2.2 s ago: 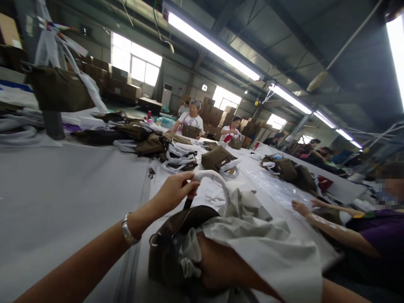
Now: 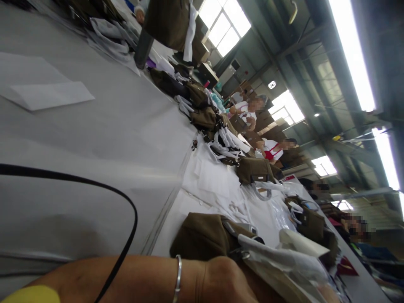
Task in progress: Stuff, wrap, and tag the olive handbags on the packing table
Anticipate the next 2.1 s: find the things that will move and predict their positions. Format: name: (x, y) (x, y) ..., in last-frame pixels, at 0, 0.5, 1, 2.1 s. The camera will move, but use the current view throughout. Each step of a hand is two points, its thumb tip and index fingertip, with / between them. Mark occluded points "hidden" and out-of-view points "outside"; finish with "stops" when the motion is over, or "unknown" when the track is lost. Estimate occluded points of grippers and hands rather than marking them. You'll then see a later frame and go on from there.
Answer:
olive handbag with white-wrapped handles: (213, 244) (210, 250) (235, 299) outside
crumpled stuffing paper: hidden hidden (350, 295) (299, 277)
left hand: outside outside (248, 240)/(239, 246) (271, 270)/(303, 269)

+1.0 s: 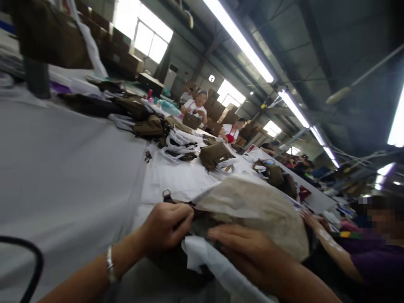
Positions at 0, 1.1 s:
olive handbag with white-wrapped handles: (183, 268) (236, 268)
crumpled stuffing paper: (252, 212) (239, 220)
left hand: (191, 216)/(189, 224) (222, 227)/(242, 212)
right hand: (223, 252)/(208, 244) (270, 253)/(257, 238)

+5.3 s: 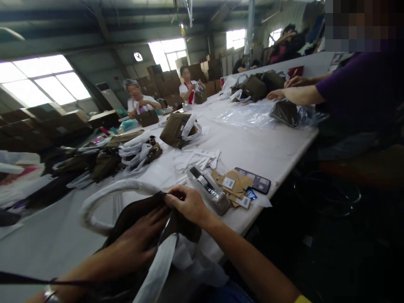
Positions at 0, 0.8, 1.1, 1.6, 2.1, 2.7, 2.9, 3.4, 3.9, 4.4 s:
olive handbag with white-wrapped handles: (150, 244) (150, 240) (152, 239) (151, 240) (153, 239) (152, 243) (151, 244) (141, 251) (114, 297) outside
crumpled stuffing paper: hidden hidden hidden hidden hidden (139, 255) (134, 263) hidden hidden hidden
left hand: (160, 242)/(175, 218) (183, 206)/(186, 198) (177, 203)/(184, 203) (182, 208)/(187, 200) (175, 204)/(185, 200) (172, 208)/(177, 209) (163, 213)/(169, 216) (49, 282)/(80, 278) (90, 285)/(90, 259) (61, 269)/(85, 285)
right hand: (166, 195)/(166, 195) (180, 204)/(179, 192) (180, 200)/(178, 196) (185, 197)/(180, 195) (182, 197)/(180, 201) (183, 195)/(182, 203) (187, 190)/(185, 198) (194, 181)/(195, 183) (157, 234)/(158, 219) (145, 219)/(159, 233)

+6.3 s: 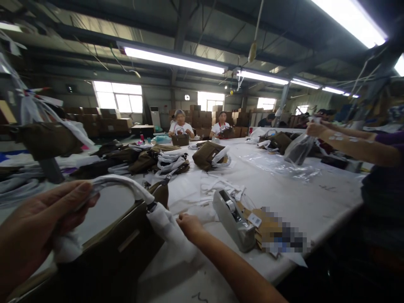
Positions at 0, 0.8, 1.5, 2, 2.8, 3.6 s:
olive handbag with white-wrapped handles: (110, 257) (161, 262) (159, 274) (153, 283) (147, 285) (146, 292)
white serrated plastic strap: hidden (198, 242) (185, 223) (183, 208) (172, 186) (182, 184)
left hand: (98, 189)/(96, 195) (194, 201)/(187, 200) (186, 199)/(180, 185) (181, 199)/(181, 205) (171, 185)/(172, 176) (178, 195)/(180, 173)
right hand: (179, 223)/(177, 227) (210, 281)/(201, 283) (190, 225)/(179, 236) (181, 214)/(176, 223) (178, 197)/(177, 202) (172, 199)/(188, 184)

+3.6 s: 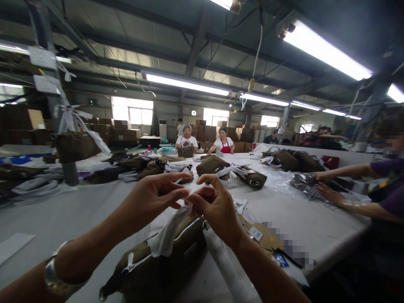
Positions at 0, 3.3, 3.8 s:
olive handbag with white-wrapped handles: (164, 265) (170, 247) (170, 247)
white serrated plastic strap: (193, 187) (187, 223) (187, 223)
right hand: (187, 196)/(198, 187) outside/(191, 263) (190, 236)/(187, 230)

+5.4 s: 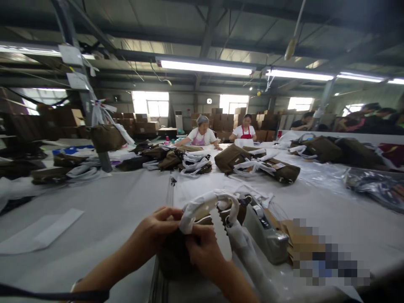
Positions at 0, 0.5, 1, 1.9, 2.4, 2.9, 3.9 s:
white serrated plastic strap: (220, 231) (217, 222) (216, 222) (215, 219) stops
brown hang tag with barcode: hidden (184, 242) (186, 241) (191, 252) (192, 255) (189, 256) (187, 256)
left hand: (172, 225)/(186, 231) (156, 223)/(161, 225) (152, 224)/(150, 228) (183, 237)/(191, 236) (188, 239)/(191, 240) (186, 240)/(189, 243) (183, 242)/(185, 247)
right hand: (186, 235)/(181, 235) (190, 260)/(186, 229) (202, 242)/(197, 239) (197, 236)/(196, 237) (198, 235)/(195, 238) (194, 238)/(193, 239) (194, 240)/(191, 240)

